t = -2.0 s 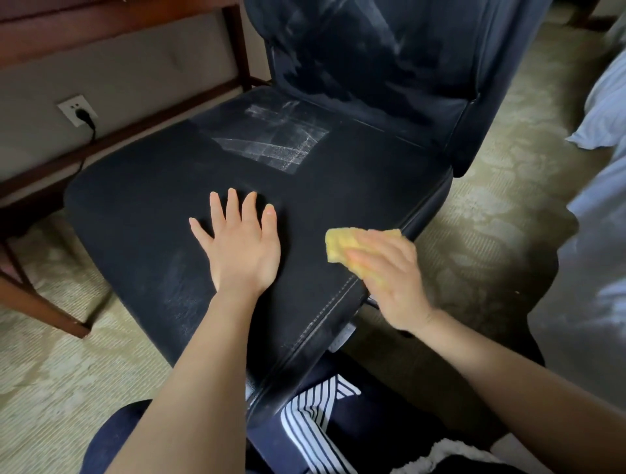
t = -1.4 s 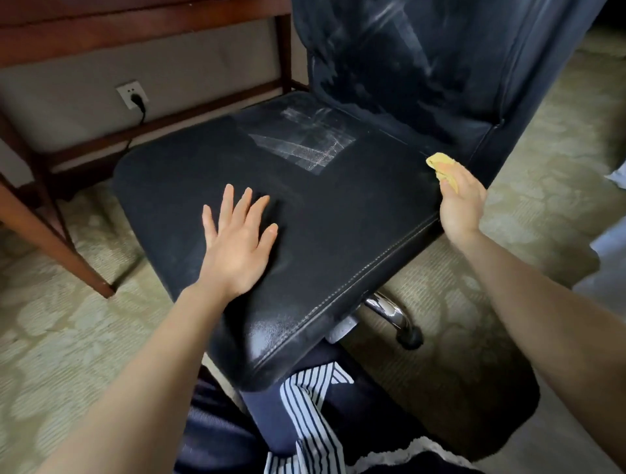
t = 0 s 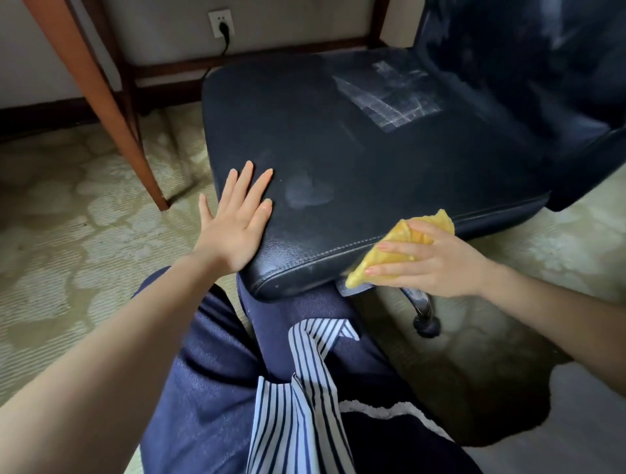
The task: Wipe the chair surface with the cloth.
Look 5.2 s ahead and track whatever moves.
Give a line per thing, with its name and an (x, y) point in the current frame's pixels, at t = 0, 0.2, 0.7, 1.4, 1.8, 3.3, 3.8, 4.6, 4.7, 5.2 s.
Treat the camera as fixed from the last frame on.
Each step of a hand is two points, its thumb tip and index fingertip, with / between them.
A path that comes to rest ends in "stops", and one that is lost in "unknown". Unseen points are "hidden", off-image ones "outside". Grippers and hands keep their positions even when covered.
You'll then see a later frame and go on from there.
yellow cloth: (401, 246) (430, 239) (434, 164) (349, 231) (452, 143) (370, 147) (387, 198) (374, 195) (387, 179) (420, 116)
black leather swivel chair: (381, 142) (385, 142) (385, 141) (385, 129) (382, 127) (382, 129) (383, 115) (385, 104) (381, 99) (365, 116)
left hand: (265, 200)/(268, 169) (265, 199)/(271, 169) (270, 203)/(272, 171) (293, 207)/(285, 166) (317, 119)/(313, 105) (260, 102)/(244, 92) (272, 141)/(243, 117) (337, 241)/(298, 245) (351, 240)/(314, 246) (303, 180)/(255, 122)
right hand: (396, 259)/(370, 267) (423, 256)/(401, 258) (434, 161)/(419, 145) (345, 254)/(321, 240) (452, 158)/(432, 145) (354, 161)/(339, 142) (367, 214)/(355, 191) (361, 202)/(345, 191) (370, 187)/(359, 173) (412, 109)/(411, 111)

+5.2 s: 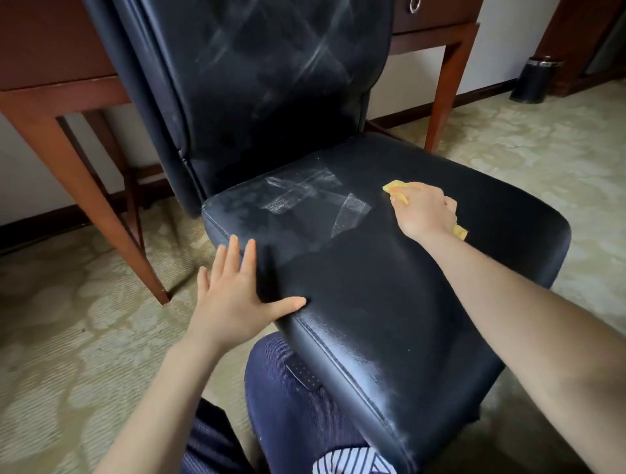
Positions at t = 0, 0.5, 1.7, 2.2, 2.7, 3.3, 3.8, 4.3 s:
yellow cloth: (409, 198) (380, 251) (409, 249) (434, 246) (465, 167) (424, 237) (434, 166) (399, 211)
black leather swivel chair: (357, 220) (355, 221) (361, 221) (359, 222) (369, 217) (366, 215) (357, 215) (351, 214)
left hand: (303, 297)/(249, 234) (300, 302)/(248, 241) (347, 337)/(273, 268) (364, 356)/(300, 276) (372, 417)/(308, 326) (349, 322)/(307, 261) (297, 237)/(254, 210) (297, 241)/(261, 218)
right hand: (400, 194)/(400, 193) (365, 264)/(353, 252) (408, 284)/(392, 242) (439, 230)/(442, 228) (465, 115)/(462, 115) (415, 215)/(435, 196) (427, 164)/(442, 147) (385, 221)/(387, 207)

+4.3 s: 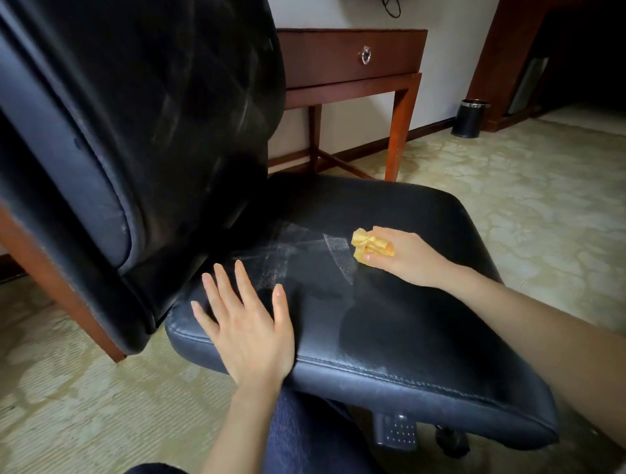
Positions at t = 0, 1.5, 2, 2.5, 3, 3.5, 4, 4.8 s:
yellow cloth: (373, 246) (324, 249) (322, 253) (320, 257) (279, 202) (280, 260) (322, 317) (249, 210)
black leather swivel chair: (328, 254) (316, 252) (323, 252) (318, 252) (306, 246) (316, 249) (309, 249) (287, 243)
left hand: (274, 287)/(233, 264) (270, 286)/(236, 262) (270, 284)/(236, 258) (264, 284)/(235, 255) (262, 285)/(238, 258) (257, 291)/(235, 250) (254, 295)/(230, 249) (252, 294)/(215, 251)
right hand: (360, 257)/(361, 243) (318, 264)/(305, 244) unknown

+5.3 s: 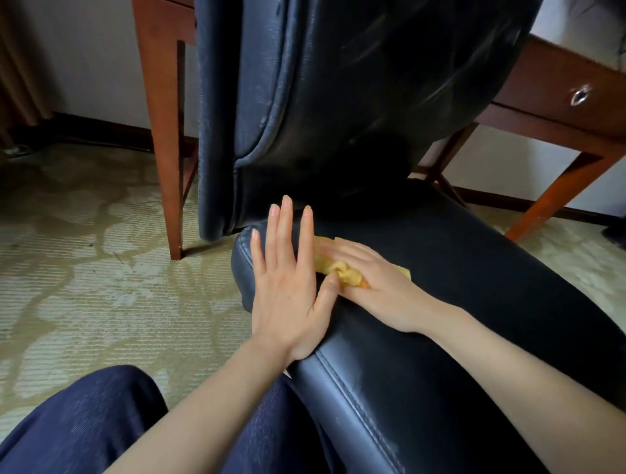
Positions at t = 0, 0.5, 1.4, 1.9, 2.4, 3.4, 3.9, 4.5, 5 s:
yellow cloth: (342, 267) (377, 338) (282, 239) (356, 395) (311, 323) (294, 238) (318, 260) (351, 292) (322, 184)
black leather swivel chair: (411, 269) (415, 273) (387, 263) (413, 280) (402, 268) (408, 272) (415, 286) (409, 285) (386, 264)
left hand: (332, 264)/(305, 205) (311, 315)/(249, 225) (253, 292)/(242, 226) (242, 291)/(244, 229) (233, 265)/(253, 212) (228, 297)/(254, 239) (283, 298)/(277, 264) (300, 360)/(279, 264) (291, 358)/(278, 260)
right hand: (327, 281)/(313, 242) (376, 347)/(346, 305) (277, 254)/(263, 219) (326, 403)/(297, 383) (313, 328)/(283, 303) (290, 248)/(275, 225) unknown

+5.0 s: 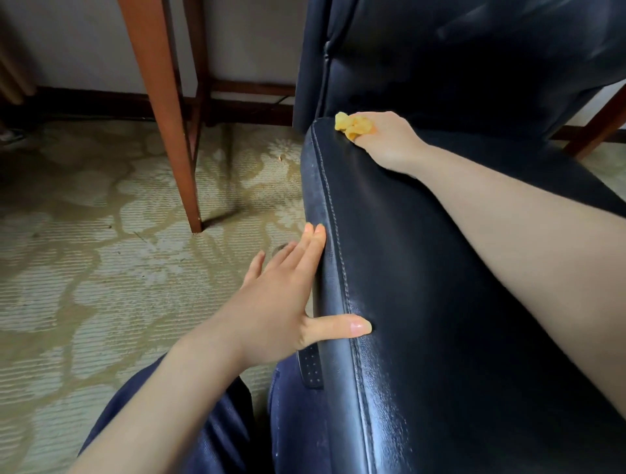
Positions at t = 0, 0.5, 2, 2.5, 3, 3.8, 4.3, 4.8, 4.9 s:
yellow cloth: (354, 125) (309, 184) (288, 197) (369, 396) (341, 317) (340, 299) (478, 446) outside outside
black leather swivel chair: (469, 210) (476, 211) (476, 230) (520, 245) (486, 231) (493, 238) (562, 267) (547, 264) (546, 263)
left hand: (365, 332)/(323, 220) (367, 322)/(319, 218) (392, 446)/(267, 282) (274, 320)/(239, 247) (257, 297)/(243, 236) (270, 292)/(260, 237) (452, 349)/(387, 283) (493, 374)/(382, 294) (490, 375)/(380, 291)
right hand: (354, 131)/(348, 137) (302, 189)/(315, 192) (290, 195)/(309, 198) (352, 413)/(338, 402) (344, 315)/(333, 313) (330, 313)/(327, 310) unknown

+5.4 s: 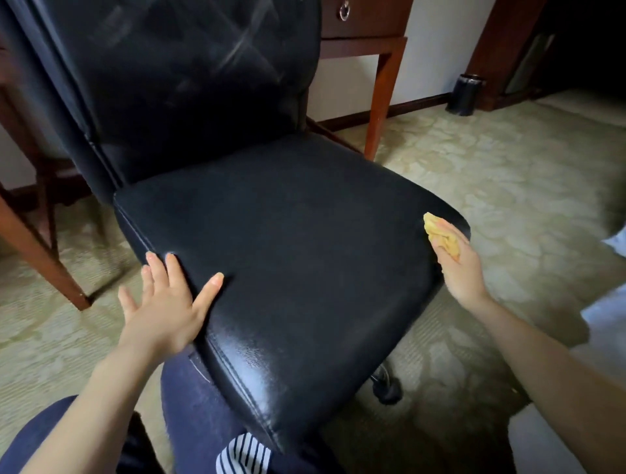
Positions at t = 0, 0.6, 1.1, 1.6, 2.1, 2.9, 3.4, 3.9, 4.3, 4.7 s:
yellow cloth: (441, 236) (446, 289) (240, 383) (264, 375) (401, 349) (211, 267) (235, 218) (395, 206) (443, 251) (375, 311)
black leather swivel chair: (274, 220) (280, 214) (286, 217) (291, 214) (292, 218) (288, 219) (284, 218) (284, 214) (278, 219) (291, 218)
left hand: (219, 282)/(168, 252) (192, 263)/(156, 233) (182, 262)/(151, 234) (153, 262)/(117, 245) (150, 253)/(118, 234) (158, 293)/(126, 259) (192, 289)/(158, 258) (177, 277)/(147, 241) (276, 329)/(275, 276) (261, 328)/(256, 279)
right hand: (431, 241)/(427, 222) (438, 288)/(451, 268) (217, 389)/(191, 371) (254, 392)/(230, 392) (420, 367)/(371, 367) (218, 275)/(194, 259) (233, 226)/(221, 210) (391, 214)/(387, 197) (432, 255)/(446, 239) (359, 316)/(365, 290)

